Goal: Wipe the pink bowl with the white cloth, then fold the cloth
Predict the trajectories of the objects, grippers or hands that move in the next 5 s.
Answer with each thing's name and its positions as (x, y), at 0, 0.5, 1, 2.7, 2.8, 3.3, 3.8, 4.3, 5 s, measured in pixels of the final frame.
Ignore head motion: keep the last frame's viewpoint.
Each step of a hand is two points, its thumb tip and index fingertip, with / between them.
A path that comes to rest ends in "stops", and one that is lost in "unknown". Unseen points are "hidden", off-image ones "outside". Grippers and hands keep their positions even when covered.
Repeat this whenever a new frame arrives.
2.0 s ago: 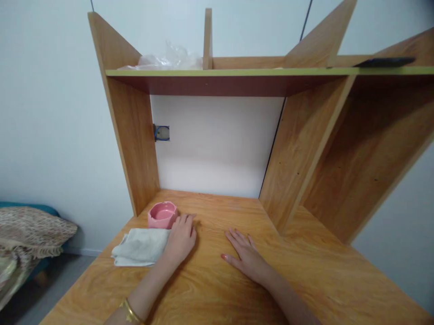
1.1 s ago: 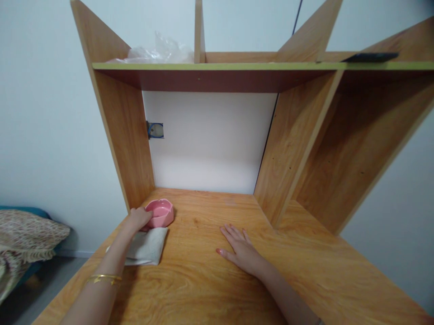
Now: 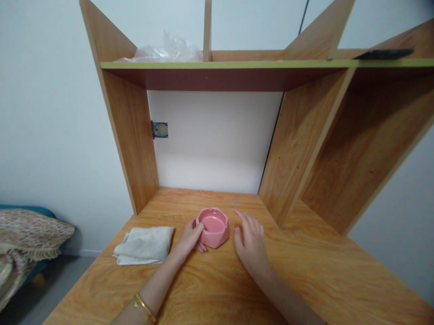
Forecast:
pink bowl: (213, 227) (216, 229) (216, 235) (218, 234) (219, 235) (221, 236) (223, 224) (221, 224) (221, 232)
white cloth: (144, 246) (182, 215) (204, 198) hidden (233, 229) (235, 228) (238, 236) (235, 236) (239, 241)
left hand: (205, 224)/(204, 224) (209, 226)/(206, 223) (208, 226)/(209, 223) (219, 237)/(215, 215) (221, 240)/(218, 216) (224, 243)/(222, 216) (227, 242)/(206, 209) (230, 245)/(217, 225) (224, 247)/(212, 218)

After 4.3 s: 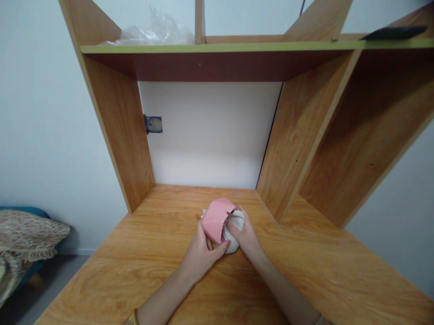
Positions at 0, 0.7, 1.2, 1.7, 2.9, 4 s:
pink bowl: (218, 220) (218, 229) (212, 233) (222, 217) (217, 233) (217, 228)
white cloth: (233, 232) (236, 238) (229, 244) (231, 237) (234, 247) (233, 243)
left hand: (228, 242)/(214, 222) (221, 244)/(209, 215) (215, 240)/(205, 214) (223, 239)/(202, 209) (219, 247)/(208, 214) (226, 247)/(206, 211)
right hand: (228, 222)/(235, 206) (232, 222)/(243, 203) (226, 233)/(229, 206) (232, 222)/(238, 204) (228, 231)/(232, 206) (231, 230)/(236, 207)

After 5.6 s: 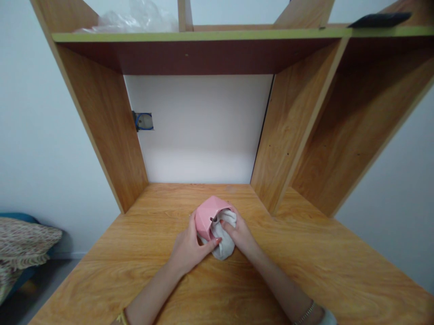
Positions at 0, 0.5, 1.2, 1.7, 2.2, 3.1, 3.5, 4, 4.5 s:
pink bowl: (212, 217) (212, 222) (212, 230) (213, 230) (212, 230) (216, 217) (216, 215) (214, 215) (215, 222)
left hand: (218, 238)/(199, 210) (217, 239)/(200, 211) (216, 243)/(204, 211) (217, 243)/(204, 211) (217, 242)/(204, 211) (222, 243)/(199, 206) (222, 244)/(203, 210) (218, 239)/(204, 217) (219, 242)/(207, 219)

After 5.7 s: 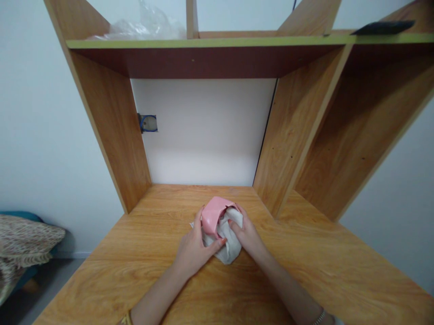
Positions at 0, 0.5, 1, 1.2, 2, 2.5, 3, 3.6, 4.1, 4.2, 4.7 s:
pink bowl: (216, 216) (215, 223) (214, 231) (214, 231) (217, 214) (212, 221) (211, 228) (221, 213) (214, 224) (214, 227) (210, 229)
white cloth: (229, 240) (230, 246) (232, 248) (232, 248) (225, 240) (225, 244) (227, 251) (227, 239) (228, 246) (229, 249) (227, 253)
left hand: (222, 238)/(203, 210) (221, 242)/(206, 211) (217, 244)/(207, 210) (218, 242)/(206, 209) (220, 238)/(206, 214) (213, 237)/(203, 214) (212, 240)/(203, 214) (222, 240)/(206, 213) (216, 241)/(206, 217) (215, 241)/(205, 216) (210, 236)/(204, 216)
right hand: (230, 221)/(233, 203) (225, 229)/(234, 206) (225, 229)/(230, 204) (228, 230)/(228, 206) (226, 223)/(225, 211) (225, 227)/(228, 209) (226, 231)/(226, 208) (230, 219)/(231, 207) (224, 227)/(230, 209) (226, 227)/(232, 206) (225, 231)/(223, 208)

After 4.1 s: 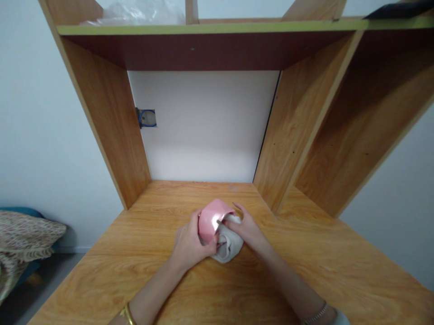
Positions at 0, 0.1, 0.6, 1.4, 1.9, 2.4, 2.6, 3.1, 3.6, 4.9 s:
pink bowl: (214, 220) (214, 223) (210, 225) (215, 214) (215, 217) (207, 217) (204, 215) (198, 208) (218, 214) (256, 208)
left hand: (216, 236)/(206, 213) (215, 237)/(204, 212) (210, 232)/(204, 212) (219, 231)/(208, 213) (219, 234)/(207, 215) (208, 222)/(203, 218) (203, 215)/(200, 221) (194, 208)/(193, 216) (220, 227)/(208, 214) (194, 223)/(186, 224)
right hand: (224, 223)/(230, 205) (226, 223)/(232, 203) (224, 227)/(223, 204) (225, 222)/(225, 206) (225, 221)/(236, 198) (226, 219)/(238, 196) (229, 215)/(240, 195) (234, 211)/(235, 202) (233, 215)/(227, 201) (265, 202)/(267, 195)

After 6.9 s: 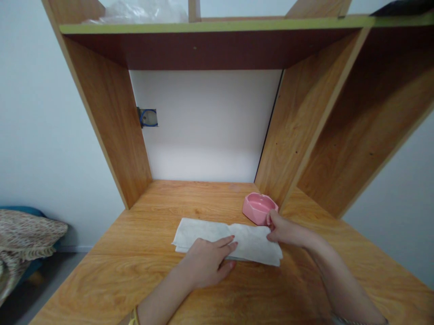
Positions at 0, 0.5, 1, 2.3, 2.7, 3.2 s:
white cloth: (231, 239) (234, 242) (241, 238) (212, 241) (219, 242) (273, 243)
left hand: (232, 267)/(240, 245) (230, 255)/(238, 244) (244, 284)/(254, 261) (190, 220)/(196, 225) (198, 229)/(201, 227) (198, 226)/(201, 228)
right hand: (273, 239)/(268, 227) (271, 242)/(265, 228) (278, 227)/(276, 214) (229, 214)/(226, 209) (233, 233)/(235, 224) (291, 232)/(285, 232)

